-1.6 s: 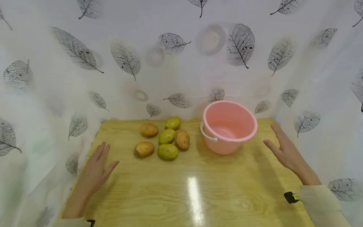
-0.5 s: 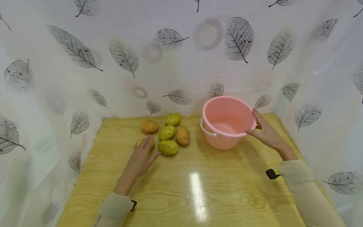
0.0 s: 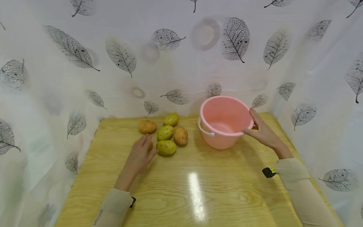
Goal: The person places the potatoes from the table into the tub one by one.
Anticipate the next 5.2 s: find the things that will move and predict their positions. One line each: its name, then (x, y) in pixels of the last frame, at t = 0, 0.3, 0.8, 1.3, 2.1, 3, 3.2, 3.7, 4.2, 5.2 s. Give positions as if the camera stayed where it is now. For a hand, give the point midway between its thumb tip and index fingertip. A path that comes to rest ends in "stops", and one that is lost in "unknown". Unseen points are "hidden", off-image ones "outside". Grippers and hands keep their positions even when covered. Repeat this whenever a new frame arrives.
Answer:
brown potato: (143, 145) (143, 145) (144, 145) (144, 145) (140, 140) (136, 119) (134, 112) (130, 101) (133, 100) (159, 97)
left hand: (153, 143) (146, 142) (142, 145) (141, 144) (138, 140) (131, 121) (130, 114) (127, 103) (130, 101) (155, 98)

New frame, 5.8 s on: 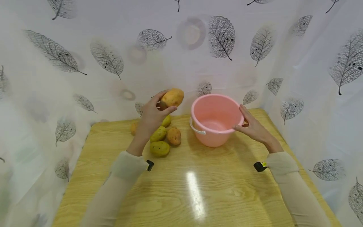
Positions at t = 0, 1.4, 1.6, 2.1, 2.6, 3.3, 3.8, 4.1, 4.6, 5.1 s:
brown potato: (172, 99) (219, 108) (222, 108) (213, 126) stops
left hand: (172, 99) (218, 109) (219, 110) (222, 115) (218, 114) (183, 114) (163, 116) (156, 119) (154, 127) (156, 137)

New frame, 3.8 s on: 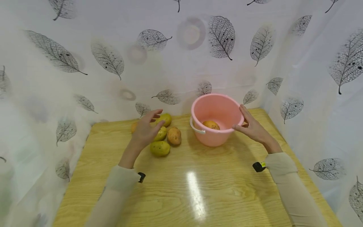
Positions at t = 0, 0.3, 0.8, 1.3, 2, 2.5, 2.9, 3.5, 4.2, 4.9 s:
green potato with dark spots: (160, 149) (160, 149) (160, 149) (160, 149) (161, 149) (160, 149) (161, 150) (161, 148) (159, 139) (152, 125)
left hand: (163, 116) (157, 119) (155, 127) (156, 137) (161, 147) (159, 149) (160, 148) (161, 147) (157, 138) (150, 124)

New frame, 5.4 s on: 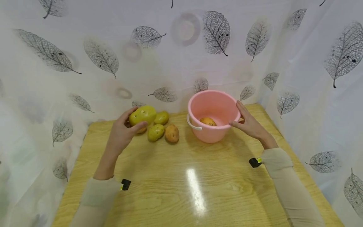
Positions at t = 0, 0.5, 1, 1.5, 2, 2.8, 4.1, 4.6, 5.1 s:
green potato with dark spots: (142, 117) (143, 116) (152, 115) (167, 109) (188, 105) (208, 104) hidden hidden hidden
left hand: (141, 114) (142, 113) (151, 111) (167, 106) (188, 102) (209, 101) (220, 106) (201, 103) (180, 108)

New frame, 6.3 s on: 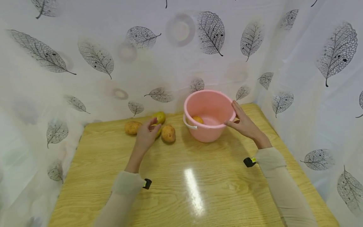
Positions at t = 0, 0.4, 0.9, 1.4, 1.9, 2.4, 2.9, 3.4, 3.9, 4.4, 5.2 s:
brown potato: (168, 134) (168, 134) (169, 133) (170, 132) (172, 131) (174, 131) (172, 131) (168, 126) (165, 119) (164, 114) (159, 103)
left hand: (159, 122) (161, 132) (167, 137) (167, 134) (170, 132) (171, 132) (170, 131) (165, 125) (163, 118) (162, 113) (155, 102)

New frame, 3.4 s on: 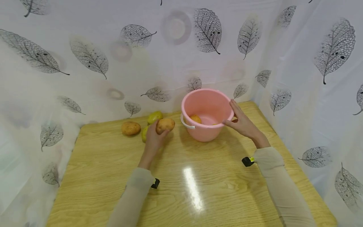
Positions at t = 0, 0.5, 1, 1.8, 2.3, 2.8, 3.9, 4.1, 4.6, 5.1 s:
brown potato: (165, 126) (162, 120) (161, 115) (155, 104) (153, 101) (156, 102) (189, 102) (195, 102) (206, 104) (209, 103)
left hand: (163, 125) (160, 119) (159, 113) (151, 102) (149, 99) (153, 99) (188, 99) (194, 99) (206, 102) (208, 100)

